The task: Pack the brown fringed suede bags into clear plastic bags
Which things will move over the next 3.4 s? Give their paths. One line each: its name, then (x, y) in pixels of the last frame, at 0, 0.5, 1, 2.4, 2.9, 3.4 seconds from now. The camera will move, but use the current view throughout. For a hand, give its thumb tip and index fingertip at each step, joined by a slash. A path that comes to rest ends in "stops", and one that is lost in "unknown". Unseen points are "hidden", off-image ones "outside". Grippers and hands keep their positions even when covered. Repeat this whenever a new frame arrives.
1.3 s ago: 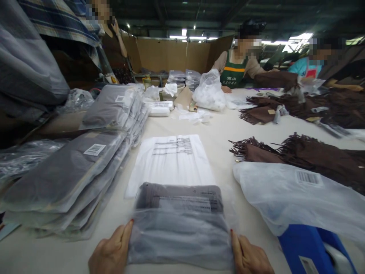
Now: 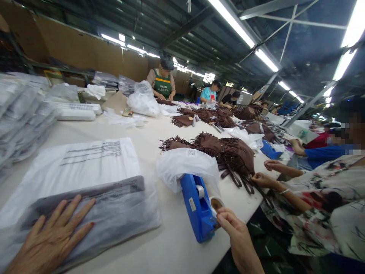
fringed bag packed in translucent plastic: hidden (104, 220) (91, 222) hidden hidden (74, 231)

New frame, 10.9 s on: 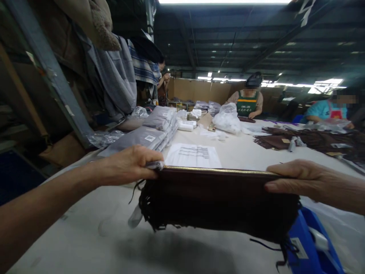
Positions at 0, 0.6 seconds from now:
brown fringed suede bag: (217, 202) (196, 179)
left hand: (158, 177)/(156, 178) (162, 157)/(161, 156)
right hand: (263, 174)/(277, 180) (240, 171)/(244, 173)

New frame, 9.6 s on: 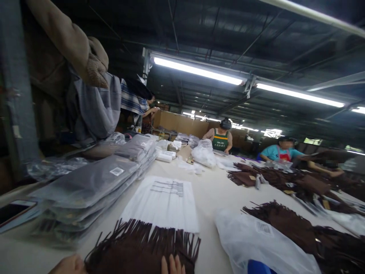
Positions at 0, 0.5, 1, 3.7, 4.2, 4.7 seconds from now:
brown fringed suede bag: (143, 255) outside outside (129, 273) (140, 268) outside
left hand: (83, 270)/(77, 271) outside outside outside outside/(116, 253) outside/(151, 262)

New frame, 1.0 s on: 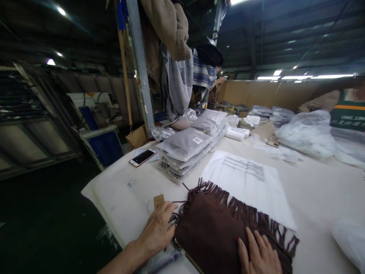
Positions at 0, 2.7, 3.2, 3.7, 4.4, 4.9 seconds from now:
brown fringed suede bag: (225, 234) (218, 223) (228, 225) (231, 233) (228, 237) (229, 237)
left hand: (170, 226)/(178, 211) (179, 207)/(195, 221) (201, 217)/(204, 202) (241, 273)/(234, 225) (204, 202)/(205, 197) (212, 206)/(212, 199)

